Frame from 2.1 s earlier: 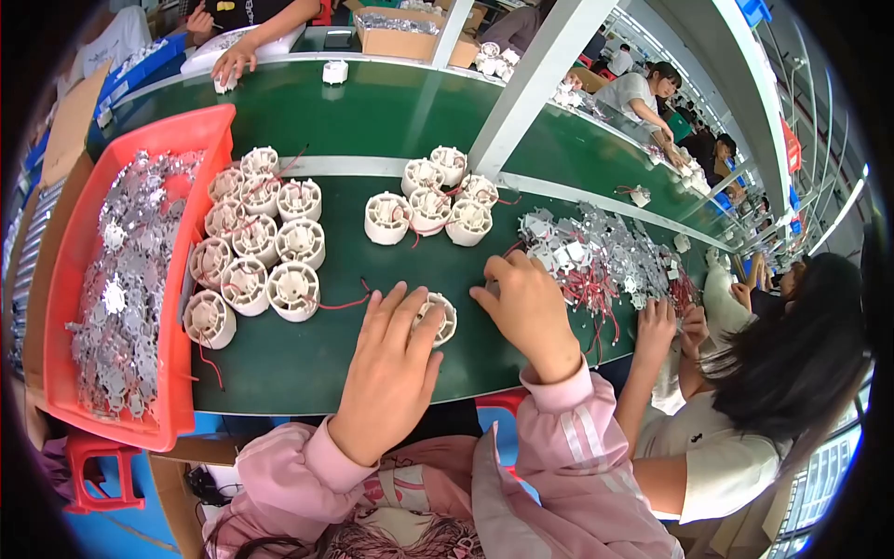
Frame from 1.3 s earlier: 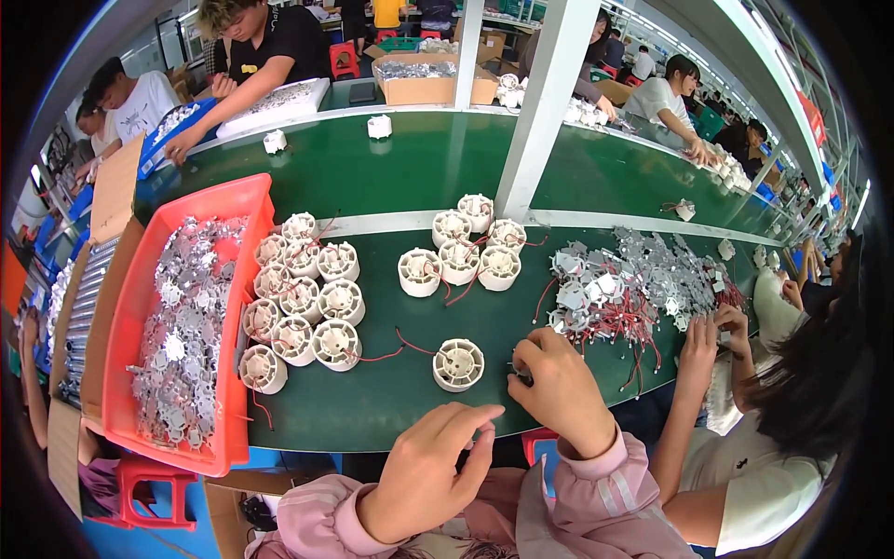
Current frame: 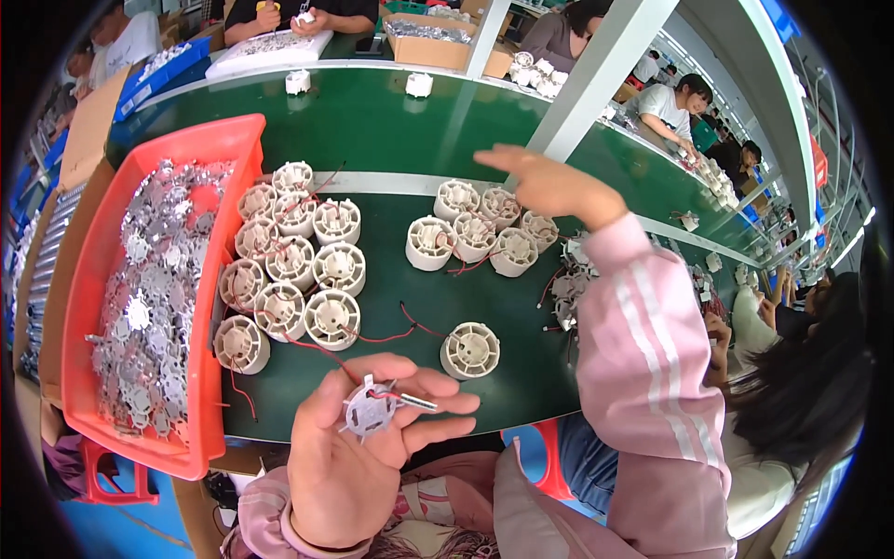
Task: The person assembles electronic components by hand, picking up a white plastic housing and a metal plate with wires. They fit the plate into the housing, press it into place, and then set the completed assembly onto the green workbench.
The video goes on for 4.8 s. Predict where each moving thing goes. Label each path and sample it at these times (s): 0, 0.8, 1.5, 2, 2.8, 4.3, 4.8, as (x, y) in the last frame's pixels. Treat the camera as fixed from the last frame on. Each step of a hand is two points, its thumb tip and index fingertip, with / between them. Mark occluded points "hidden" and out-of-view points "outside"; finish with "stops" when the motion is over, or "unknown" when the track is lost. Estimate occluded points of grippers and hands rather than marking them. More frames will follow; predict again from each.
white round plastic housing: (471, 349) (471, 349) (471, 349) (471, 349) (467, 397) (480, 400) (475, 411)
metal plate with red wires: (370, 408) (478, 429) (493, 427) (483, 348) (481, 397) (482, 409) (480, 420)
left hand: (319, 379)/(400, 360) (454, 423)/(478, 373) (472, 420)/(471, 386) (452, 384)/(437, 357) (476, 435)/(455, 368) (473, 433)/(461, 368) (465, 438)/(457, 375)
right hand: (514, 186)/(484, 155) (494, 444)/(507, 435) (473, 446)/(508, 400) (484, 379)/(478, 332) (495, 425)/(477, 371) (487, 411)/(476, 367) (475, 414)/(466, 378)

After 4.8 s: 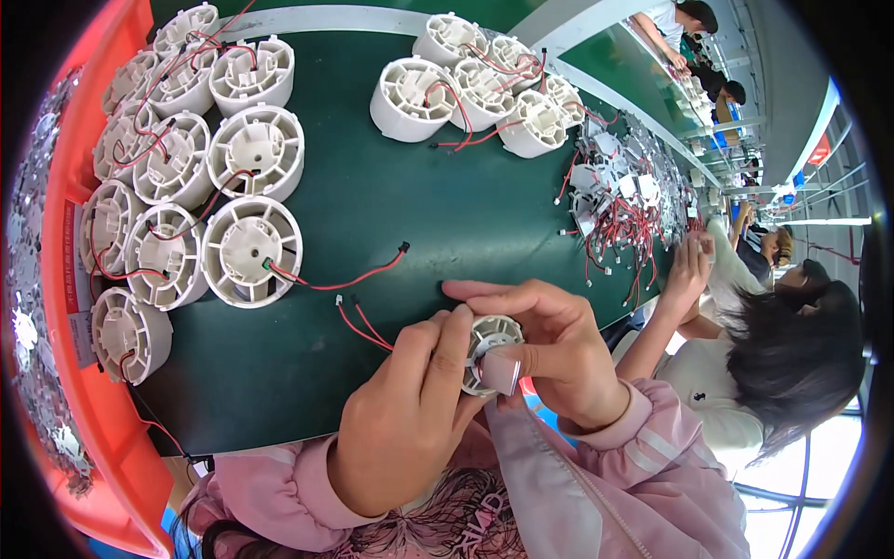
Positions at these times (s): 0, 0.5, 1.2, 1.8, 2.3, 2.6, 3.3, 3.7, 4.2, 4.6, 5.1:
white round plastic housing: (490, 354) (488, 338) (551, 465) (520, 439) (507, 417) (497, 417) (460, 388) outside (627, 42) stops
metal plate with red wires: (497, 366) (510, 342) (569, 458) (550, 454) (530, 433) (519, 436) (524, 428) outside outside hidden hidden
left hand: (469, 382)/(467, 307) (456, 398)/(462, 322) outside (537, 491)/(489, 386) (536, 487)/(529, 415) (533, 499)/(517, 413) (502, 464)/(463, 352) (372, 344)/(379, 317) (387, 365)/(394, 334) (398, 375)/(399, 350) (382, 372)/(388, 339)
right hand: (489, 357)/(472, 303) (476, 408)/(481, 302) (546, 537)/(523, 476) (497, 517)/(524, 449) (502, 537)/(499, 424) (582, 496)/(447, 353) (511, 472)/(468, 422) outside outside outside outside

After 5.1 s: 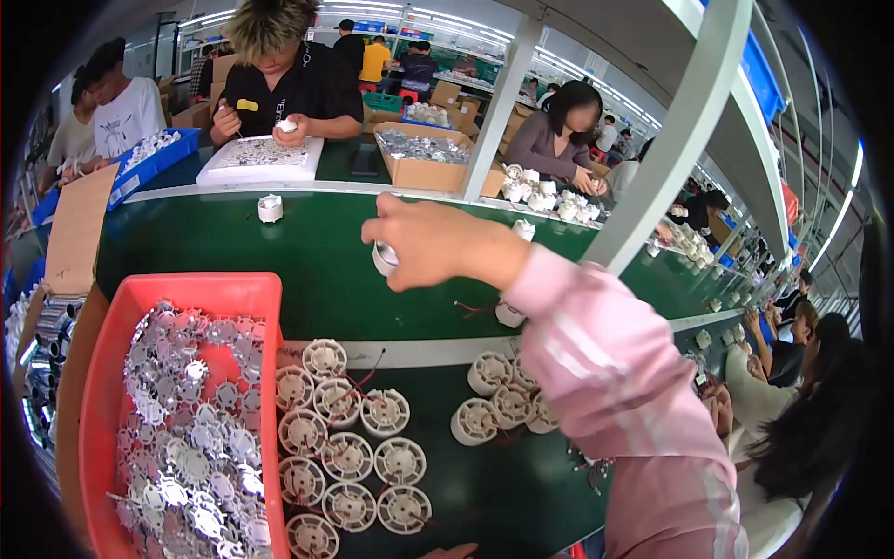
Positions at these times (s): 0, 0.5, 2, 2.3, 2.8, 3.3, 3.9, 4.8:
white round plastic housing: (386, 257) outside (514, 524) (514, 524) (514, 524) (514, 524) (514, 524) (510, 533)
metal plate with red wires: hidden hidden (597, 449) (606, 486) outside outside (547, 534) (523, 534)
left hand: outside/(471, 545) outside outside outside/(556, 548) outside/(526, 542) outside outside/(484, 552) (520, 557)/(497, 515)
right hand: (399, 280)/(379, 246) outside (610, 459)/(611, 438) (622, 493)/(629, 481) outside outside/(544, 558) (544, 546)/(542, 518) (531, 552)/(516, 520)

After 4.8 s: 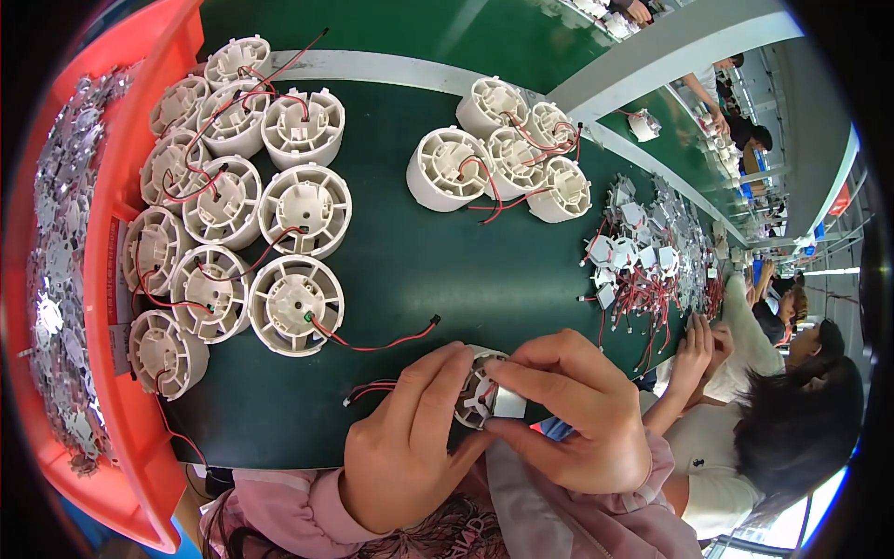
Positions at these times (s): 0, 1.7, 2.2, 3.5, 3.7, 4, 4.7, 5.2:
white round plastic housing: (478, 387) (477, 390) (477, 386) (577, 522) (564, 545) (554, 557) (528, 538) (519, 518)
metal plate with red wires: (497, 394) (489, 404) (489, 384) (556, 484) (542, 499) (532, 509) (525, 492) (504, 472)
left hand: (480, 424)/(464, 349) (474, 426)/(454, 343) (463, 384)/(454, 331) (415, 518)/(434, 518) outside/(458, 505) (519, 519)/(500, 470) (532, 523)/(525, 453) (479, 482)/(469, 391)
right hand: (501, 425)/(493, 368) (482, 397)/(454, 343) (502, 395)/(473, 315) (508, 547)/(506, 464) (501, 548)/(502, 478) (486, 556)/(492, 486) (551, 529)/(438, 413) (513, 505)/(485, 458)

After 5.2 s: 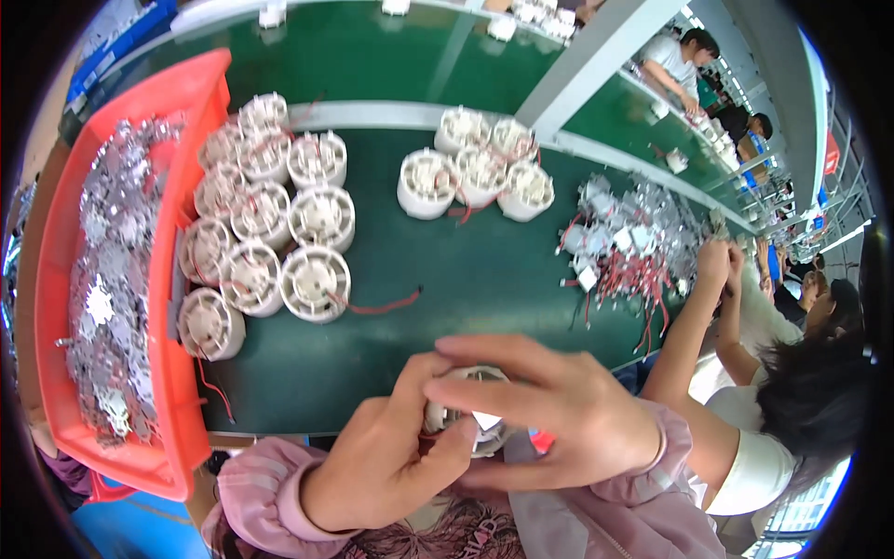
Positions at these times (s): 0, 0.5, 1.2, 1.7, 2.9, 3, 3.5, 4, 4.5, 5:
white round plastic housing: (469, 411) (474, 57) hidden hidden (600, 117) stops
metal plate with red wires: (485, 416) (476, 39) hidden hidden hidden hidden hidden hidden hidden hidden
white round plastic housing: (501, 27) (501, 27) (440, 18) (326, 32) (443, 351) (443, 343) (484, 340) (479, 330) stops
white round plastic housing: (397, 6) (397, 6) (397, 6) (344, 33) (515, 214) stops
metal plate with red wires: hidden hidden hidden hidden hidden hidden hidden hidden (634, 245) (693, 263)
left hand: (467, 433)/(454, 353) (402, 389)/(396, 332) unknown
right hand: (498, 452)/(451, 378) (458, 57)/(473, 34) (419, 10)/(433, 6) (322, 44)/(314, 29) (547, 243)/(567, 206) (554, 286)/(566, 248) (467, 403)/(485, 363) (487, 372)/(494, 336) (633, 252)/(642, 225) (682, 271)/(703, 256)

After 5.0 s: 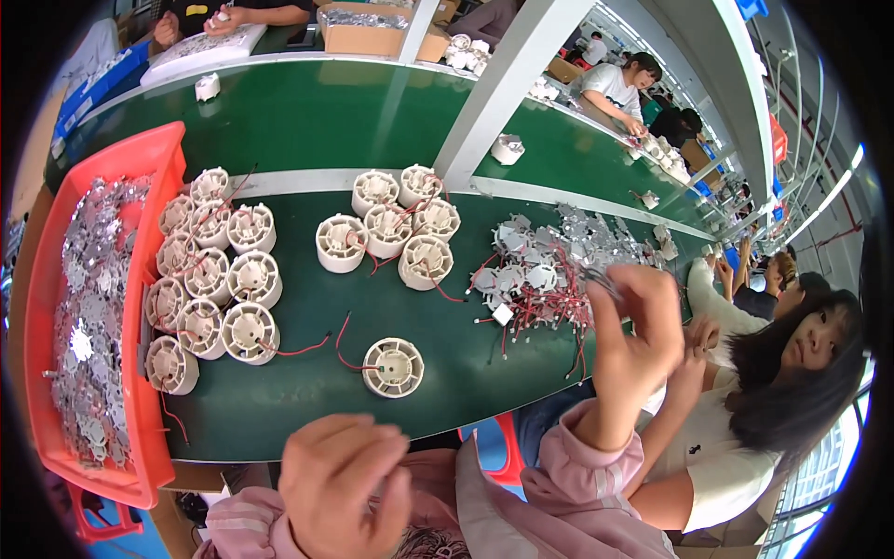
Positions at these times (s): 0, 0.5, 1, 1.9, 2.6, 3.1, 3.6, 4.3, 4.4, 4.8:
white round plastic housing: (393, 368) (393, 368) (393, 368) (401, 413) (411, 415) (408, 419) (402, 414) (429, 454) (442, 419) (407, 101)
metal plate with red wires: (601, 284) (425, 462) (430, 422) (412, 416) (421, 421) (417, 431) (412, 422) (450, 450) (484, 412) (411, 90)
left hand: (383, 464)/(383, 430) (408, 489)/(409, 478) (393, 450)/(386, 427) (415, 454)/(386, 383) (416, 446)/(389, 380) (418, 452)/(386, 390) (398, 447)/(383, 388) (387, 476)/(380, 462) (372, 444)/(354, 411) (322, 404)/(310, 360)
right hand: (591, 293)/(610, 275) (421, 491)/(417, 420) (432, 448)/(420, 393) (424, 447)/(403, 396) (443, 436)/(425, 393) (419, 430)/(397, 390) (413, 430)/(392, 389) (435, 510)/(407, 421) (449, 468)/(420, 366) (396, 107)/(415, 83)

